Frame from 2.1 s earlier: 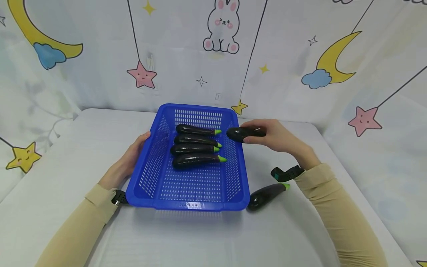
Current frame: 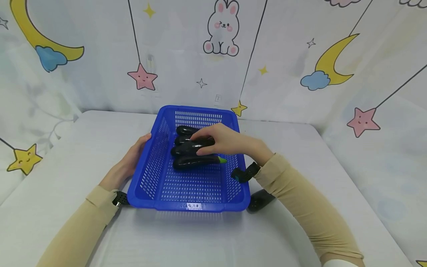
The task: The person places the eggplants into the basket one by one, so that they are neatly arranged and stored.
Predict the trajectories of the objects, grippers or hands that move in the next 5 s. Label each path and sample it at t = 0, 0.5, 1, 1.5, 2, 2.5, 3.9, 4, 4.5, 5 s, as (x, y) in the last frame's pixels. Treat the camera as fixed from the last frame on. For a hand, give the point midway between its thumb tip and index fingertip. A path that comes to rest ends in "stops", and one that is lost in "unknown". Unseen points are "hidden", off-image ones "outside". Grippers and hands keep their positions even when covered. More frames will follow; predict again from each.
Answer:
dark purple eggplant with green stem: (199, 146) (190, 158) (190, 164) (192, 172) (193, 176) (193, 176) (196, 175) stops
right hand: (195, 148) (185, 159) (185, 166) (187, 172) (188, 176) (189, 176) (189, 167) (189, 165) (202, 154) (226, 150)

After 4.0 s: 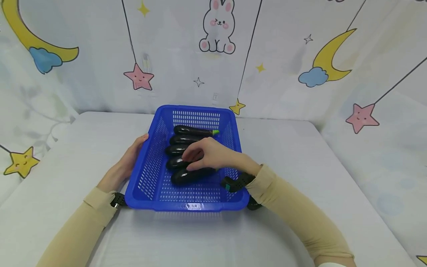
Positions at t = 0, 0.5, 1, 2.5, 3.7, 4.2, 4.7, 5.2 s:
dark purple eggplant with green stem: (256, 204) (256, 204) (256, 204) (256, 204) (266, 199) (266, 198) (266, 197) (269, 194)
right hand: (186, 165) (199, 154) (223, 150) (258, 178) (262, 198) (262, 199) (262, 196) (264, 190)

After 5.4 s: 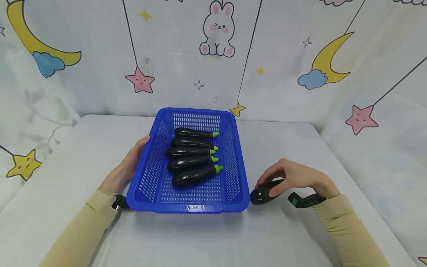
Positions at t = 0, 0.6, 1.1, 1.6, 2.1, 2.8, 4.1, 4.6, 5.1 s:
dark purple eggplant with green stem: (269, 191) (270, 188) (271, 184) (271, 179) (270, 168) (245, 164) (215, 158) (202, 157) (192, 160)
right hand: (266, 190) (268, 187) (268, 182) (270, 175) (269, 164) (241, 160) (207, 156) (192, 153) (180, 157)

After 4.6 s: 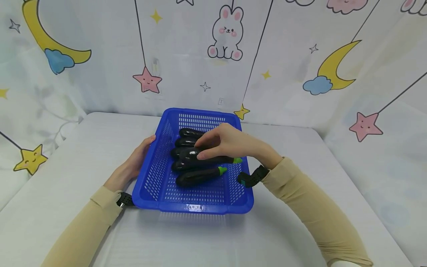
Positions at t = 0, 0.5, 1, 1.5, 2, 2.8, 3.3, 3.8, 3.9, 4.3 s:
dark purple eggplant with green stem: (208, 158) (199, 161) (193, 164) (194, 170) (193, 178) (198, 193) (198, 195) stops
right hand: (198, 154) (187, 157) (182, 160) (181, 166) (180, 175) (186, 194) stops

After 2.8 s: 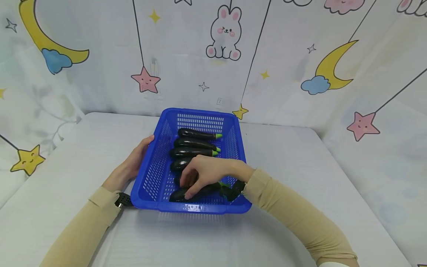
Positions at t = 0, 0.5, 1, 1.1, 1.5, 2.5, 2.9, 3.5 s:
right hand: (184, 194) (186, 193) (185, 193) (185, 192) (185, 192) (185, 192) (189, 178) (230, 147)

